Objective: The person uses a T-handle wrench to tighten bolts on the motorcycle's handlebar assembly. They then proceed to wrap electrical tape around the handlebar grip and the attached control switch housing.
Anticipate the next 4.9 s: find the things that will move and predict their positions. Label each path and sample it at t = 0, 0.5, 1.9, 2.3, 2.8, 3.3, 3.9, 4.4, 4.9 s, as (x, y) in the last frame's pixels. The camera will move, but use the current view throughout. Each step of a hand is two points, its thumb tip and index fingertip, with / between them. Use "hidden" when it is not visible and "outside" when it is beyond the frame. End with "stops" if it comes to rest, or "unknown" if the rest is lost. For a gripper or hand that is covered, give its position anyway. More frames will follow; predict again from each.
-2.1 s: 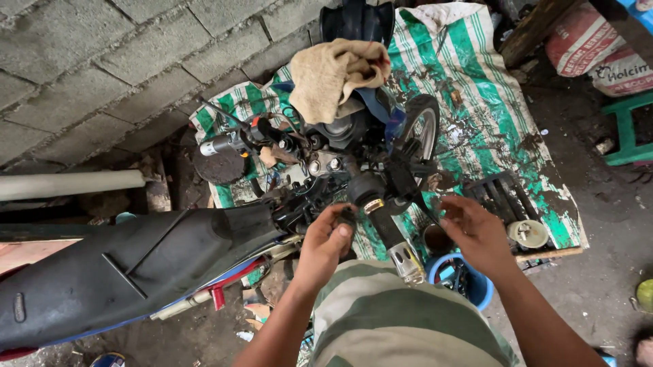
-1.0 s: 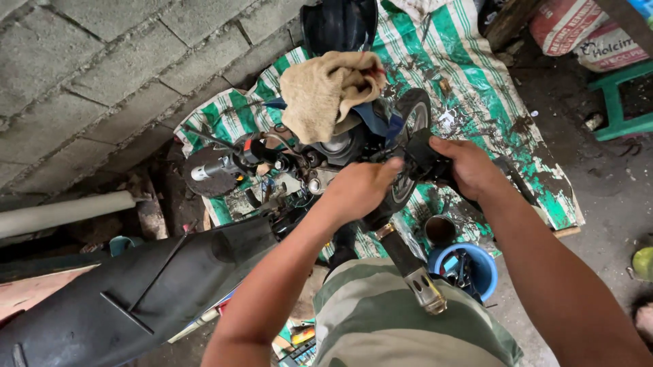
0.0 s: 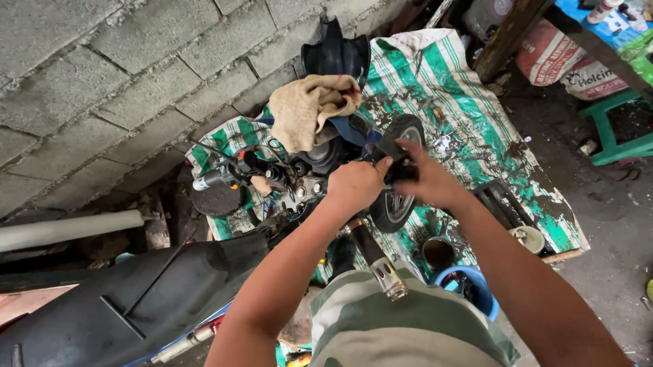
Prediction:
left hand: (390, 158)/(368, 184) (393, 165)/(374, 183) (388, 179)/(380, 188) (389, 181)/(381, 185) (384, 187)/(380, 185) (386, 185)/(382, 179) stops
right hand: (393, 197)/(396, 144) (389, 180)/(389, 156) (395, 178)/(388, 167) (390, 179)/(389, 164) (388, 181)/(390, 161) (392, 179)/(391, 165) (394, 178)/(393, 164) (390, 181)/(389, 164) (388, 180)/(389, 163)

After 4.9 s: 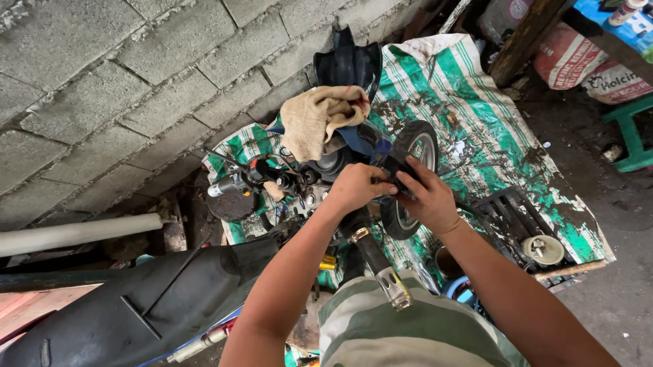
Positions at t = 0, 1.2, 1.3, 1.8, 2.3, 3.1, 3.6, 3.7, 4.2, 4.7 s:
left hand: (396, 189)/(390, 182) (393, 191)/(391, 183) (392, 190)/(390, 184) (394, 189)/(382, 186) (392, 192)/(386, 187) (393, 197)/(388, 186) (394, 196)/(384, 188) stops

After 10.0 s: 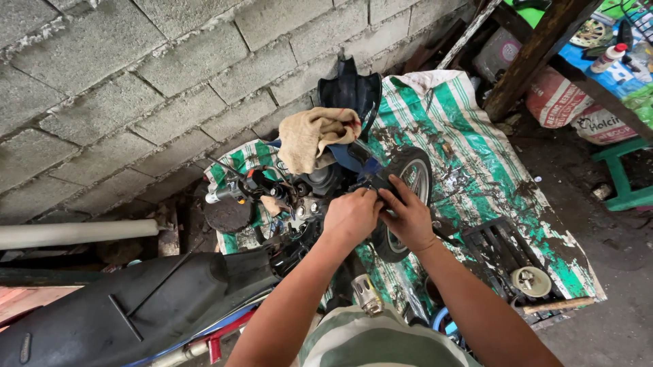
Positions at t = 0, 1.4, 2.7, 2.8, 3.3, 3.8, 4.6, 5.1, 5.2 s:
left hand: (379, 207)/(370, 203) (384, 206)/(371, 206) (381, 211)/(372, 205) (383, 214)/(372, 205) (381, 208)/(371, 207) (380, 209)/(372, 205) (358, 197)/(363, 184) (370, 202)/(369, 198) (371, 203)/(368, 199)

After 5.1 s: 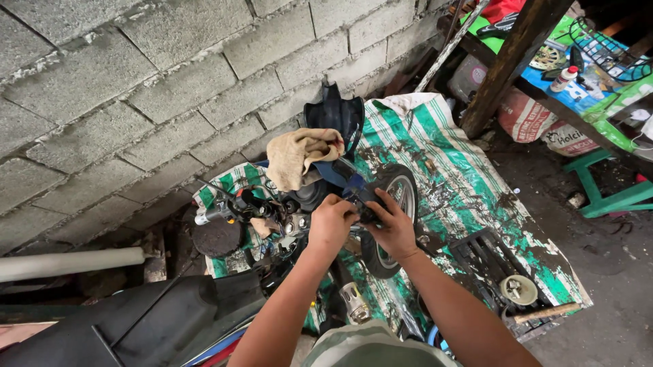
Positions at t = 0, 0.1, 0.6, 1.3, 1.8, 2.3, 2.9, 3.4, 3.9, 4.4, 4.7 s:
left hand: (354, 213)/(353, 209) (355, 214)/(352, 210) (360, 220)/(359, 218) (355, 219)/(361, 215) (356, 215)/(355, 207) (356, 221)/(360, 211) (362, 225)/(354, 208) (359, 221)/(355, 227) (354, 223)/(356, 230) (364, 224)/(356, 228) (361, 222)/(356, 222)

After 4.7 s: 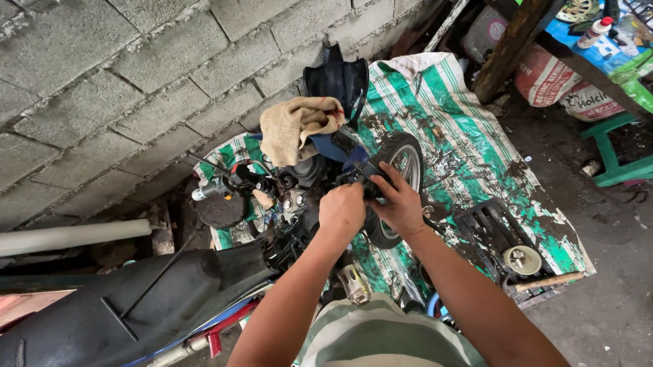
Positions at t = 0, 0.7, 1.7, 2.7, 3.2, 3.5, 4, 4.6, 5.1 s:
black brake master cylinder with lever: (370, 175) (371, 176) (374, 183) (373, 183) (374, 183) (375, 184) (375, 198) (378, 185) (377, 183)
left hand: (362, 200)/(357, 200) (362, 201)/(355, 206) (358, 197)/(354, 205) (368, 200)/(357, 207) (365, 200)/(357, 207) (360, 198)/(357, 200) (287, 241)/(282, 231) (366, 218)/(362, 227) (355, 202)/(360, 205)
right hand: (370, 193)/(370, 174) (372, 194)/(369, 176) (371, 201)/(369, 184) (371, 201)/(370, 184) (372, 200)/(371, 184) (371, 199)/(371, 184) (375, 213)/(370, 201) (379, 202)/(377, 189) (379, 205)/(375, 189)

